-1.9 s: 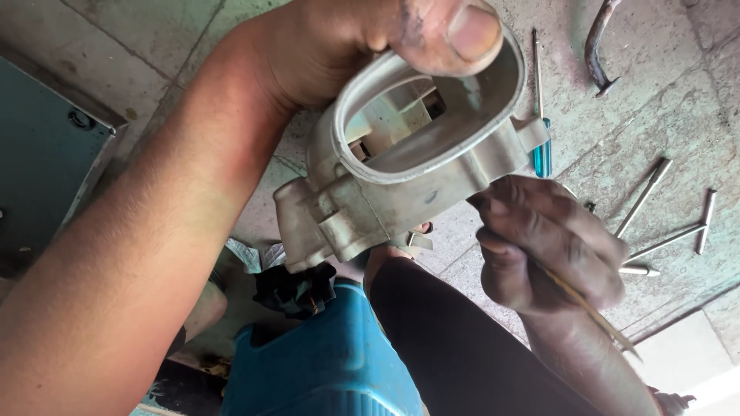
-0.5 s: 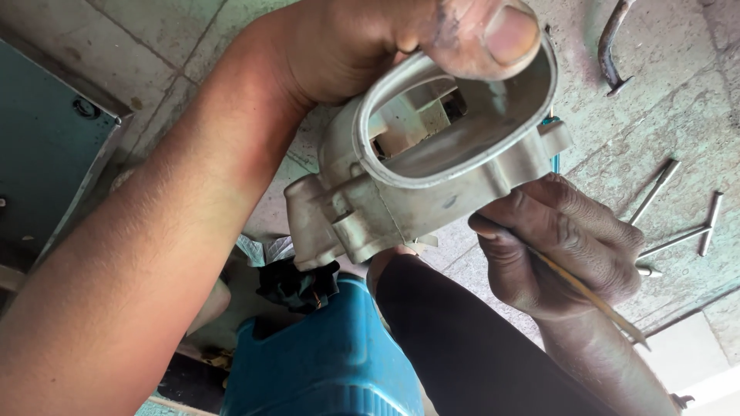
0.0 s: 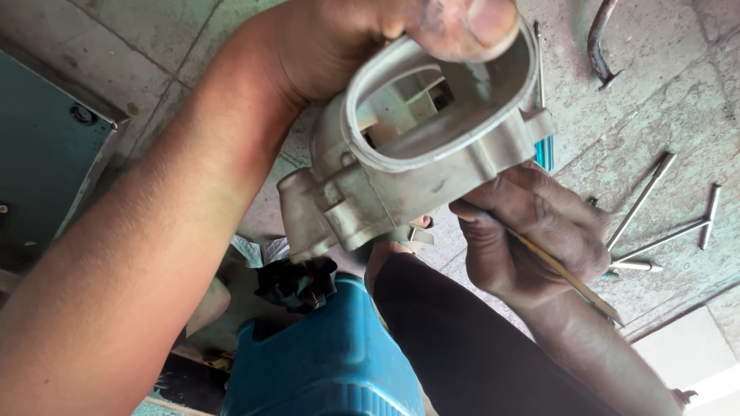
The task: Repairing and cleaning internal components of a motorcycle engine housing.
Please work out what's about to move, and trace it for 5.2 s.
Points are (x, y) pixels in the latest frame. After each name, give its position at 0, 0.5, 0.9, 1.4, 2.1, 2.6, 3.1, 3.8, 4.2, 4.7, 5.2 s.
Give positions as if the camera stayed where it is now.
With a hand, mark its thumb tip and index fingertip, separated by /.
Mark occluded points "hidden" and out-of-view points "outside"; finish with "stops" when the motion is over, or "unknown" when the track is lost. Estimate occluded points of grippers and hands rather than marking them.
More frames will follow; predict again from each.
grey metal engine cover: (410, 144) (373, 134) (417, 156) (403, 147) (380, 149) (370, 103) (328, 92) (364, 71) (376, 40) (374, 36) (390, 26)
rusty yellow hacksaw blade: (549, 263) (492, 234) (600, 260) (557, 232) (557, 230) (581, 135) (551, 111) (465, 116) (473, 88) (554, 148) outside
left hand: (451, 42)/(475, 43) (458, 78)/(444, 88) (464, 62)/(431, 75) (447, 31)/(403, 62) outside outside outside outside (305, 22)/(338, 10) (221, 13)/outside outside
right hand: (467, 201)/(475, 189) (431, 198)/(436, 177) (539, 193)/(541, 188) (485, 200)/(493, 178) (496, 184)/(494, 168) (570, 133)/(573, 88) (549, 107)/(545, 59) (464, 85)/(478, 54) (466, 66)/(480, 24) (545, 129)/(545, 101) unknown

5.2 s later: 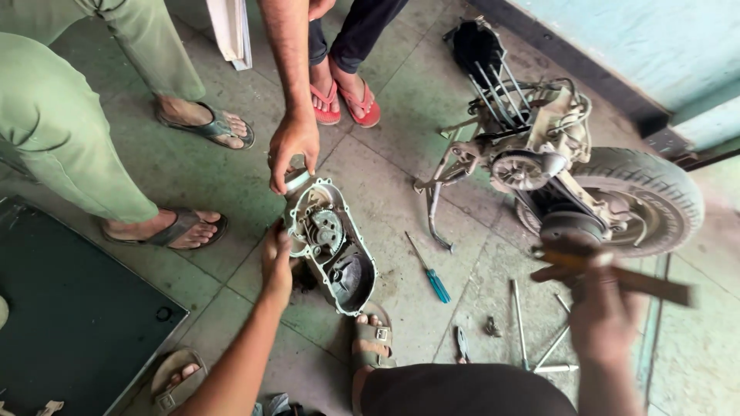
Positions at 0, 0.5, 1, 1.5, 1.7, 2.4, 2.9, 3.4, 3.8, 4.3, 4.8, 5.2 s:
grey metal engine cover: (331, 243) (336, 249) (330, 246) (325, 245) (323, 247) (320, 246) (328, 253) (327, 249) (326, 249) (311, 237) (316, 239) (310, 236)
rusty yellow hacksaw blade: (613, 275) (481, 311) (455, 293) (454, 280) (488, 255) (390, 251) (363, 241) (353, 230) (347, 234) (339, 242) (343, 218) (342, 217)
left hand: (289, 236)/(286, 222) (299, 234)/(300, 215) (296, 226)/(292, 210) (290, 220)/(290, 202) (290, 223)/(284, 204) (253, 225)/(278, 220) (306, 251)/(316, 251) (298, 229)/(324, 239) (297, 230)/(322, 239) (259, 213)/(289, 212) (295, 241)/(285, 205) (285, 238)/(284, 207)
right hand: (603, 258)/(564, 239) (470, 301)/(454, 309) (435, 293)/(438, 302) (441, 278)/(436, 276) (466, 252)/(452, 246) (378, 248)/(370, 239) (350, 237)/(349, 225) (341, 228)/(340, 216) (334, 232)/(333, 219) (322, 237)/(311, 224) (326, 221)/(321, 211) (327, 219)/(319, 208)

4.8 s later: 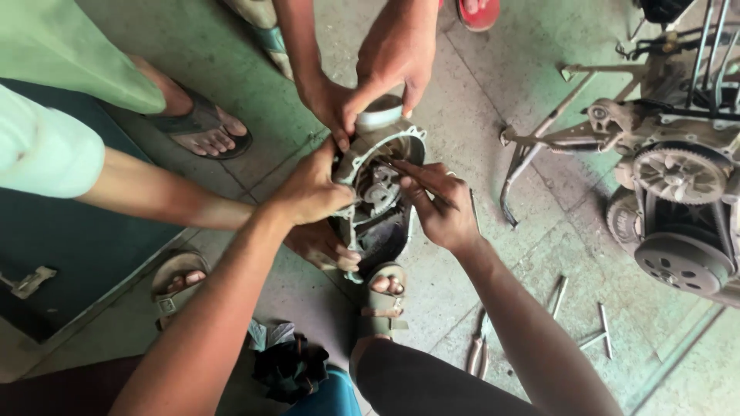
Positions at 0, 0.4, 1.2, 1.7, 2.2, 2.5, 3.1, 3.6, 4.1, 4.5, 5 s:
rusty yellow hacksaw blade: (425, 185) (426, 186) (423, 197) (423, 192) (424, 187) (448, 207) (404, 245) stops
left hand: (352, 189)/(351, 135) (341, 183)/(351, 139) (337, 184)/(334, 156) (338, 212)/(329, 173) (336, 236)/(326, 169) (336, 256)/(325, 172) (354, 189)/(347, 110) (376, 197)/(372, 127) (355, 190)/(356, 146) (354, 183)/(366, 149) (356, 184)/(365, 156)
right hand: (404, 182)/(398, 164) (407, 182)/(399, 160) (410, 190)/(403, 179) (408, 183)/(402, 174) (401, 183)/(396, 173) (434, 202)/(425, 189) (379, 255)/(397, 246) (398, 237)/(403, 242) stops

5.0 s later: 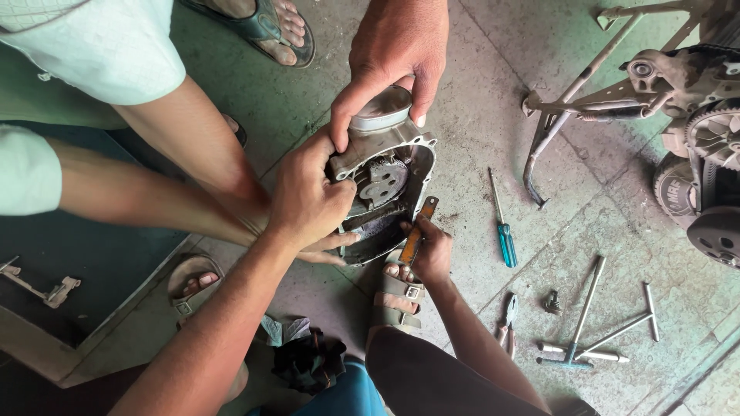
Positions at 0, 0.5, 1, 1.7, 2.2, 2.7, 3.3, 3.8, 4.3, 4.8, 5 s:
rusty yellow hacksaw blade: (417, 231) (418, 230) (416, 227) (452, 164) (460, 175) (462, 179) (464, 185) (464, 181) stops
left hand: (343, 175)/(350, 143) (344, 173)/(350, 139) (311, 114)/(349, 125) (311, 126)/(369, 138) (358, 158)/(389, 165) (370, 143)/(399, 153) (368, 146)/(378, 156) (372, 141)/(400, 150) (349, 176)/(410, 160) (347, 182)/(398, 169) (335, 185)/(374, 175)
right hand: (404, 223)/(410, 225) (403, 224)/(408, 228) (404, 220)/(407, 221) (412, 157)/(422, 127) (427, 158)/(430, 142) (421, 164)/(432, 147) (430, 160)/(431, 137) stops

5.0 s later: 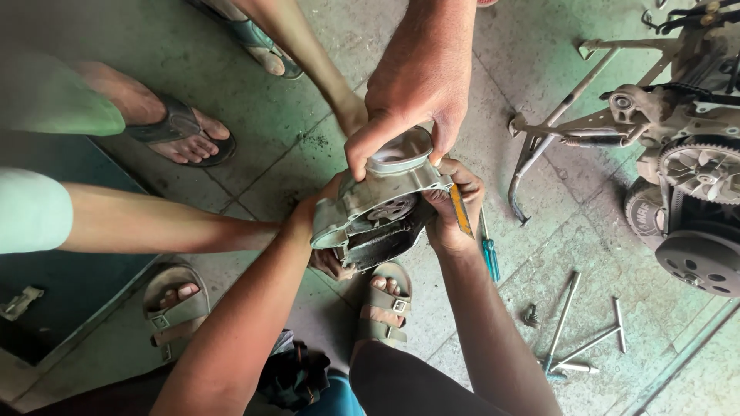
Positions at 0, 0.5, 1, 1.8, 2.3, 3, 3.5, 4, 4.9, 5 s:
grey metal engine cover: (379, 206) (378, 202) (371, 200) (374, 198) (383, 198) (381, 199) (380, 199) (386, 199) (390, 193) (382, 191)
rusty yellow hacksaw blade: (460, 209) (456, 208) (451, 208) (451, 206) (444, 202) (449, 251) (437, 253) (399, 267) (401, 260) (403, 257)
left hand: (323, 204)/(362, 194) (347, 182)/(382, 177) (354, 166)/(381, 163) (333, 156)/(375, 124) (368, 222)/(352, 155) (342, 221)/(345, 168) (342, 217)/(348, 163) (340, 215)/(348, 169) stops
right hand: (423, 191)/(426, 168) (420, 189)/(425, 165) (414, 187)/(421, 161) (415, 185)/(420, 160) (441, 187)/(444, 156) (419, 238)/(416, 212) (404, 234)/(411, 226) (373, 244)/(373, 242) (380, 241)/(368, 225) (383, 239)/(374, 229)

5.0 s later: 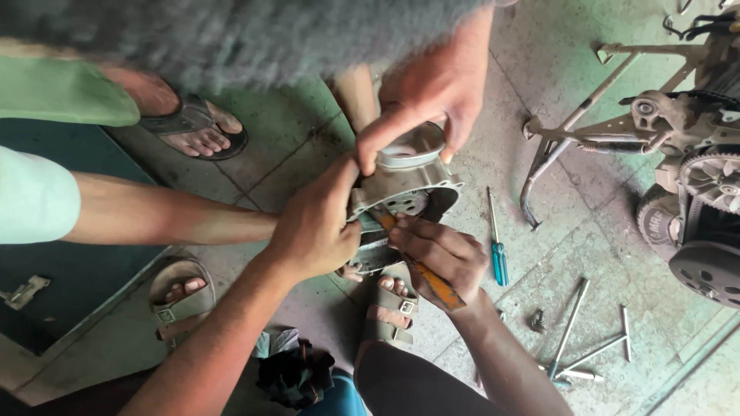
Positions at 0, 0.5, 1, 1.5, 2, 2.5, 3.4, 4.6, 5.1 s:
grey metal engine cover: (402, 194) (401, 190) (405, 188) (402, 196) (396, 205) (384, 205) (397, 237) (385, 241) (383, 240)
rusty yellow hacksaw blade: (422, 263) (410, 263) (398, 255) (431, 287) (511, 210) (461, 141) (480, 213) (484, 207) (459, 223)
left hand: (353, 217)/(366, 168) (349, 212)/(362, 164) (350, 212)/(363, 162) (350, 214)/(363, 157) (354, 218)/(361, 156) (308, 172)/(333, 169) (390, 205)/(415, 212) (413, 226)/(416, 232) (450, 168)/(451, 168)
right hand: (401, 244)/(393, 233) (379, 269)/(384, 235) (375, 258)/(371, 217) (411, 261)/(410, 248) (521, 187)/(518, 164) (404, 175)/(435, 131) (443, 244)/(449, 191) (458, 238)/(449, 187) (426, 255)/(426, 204)

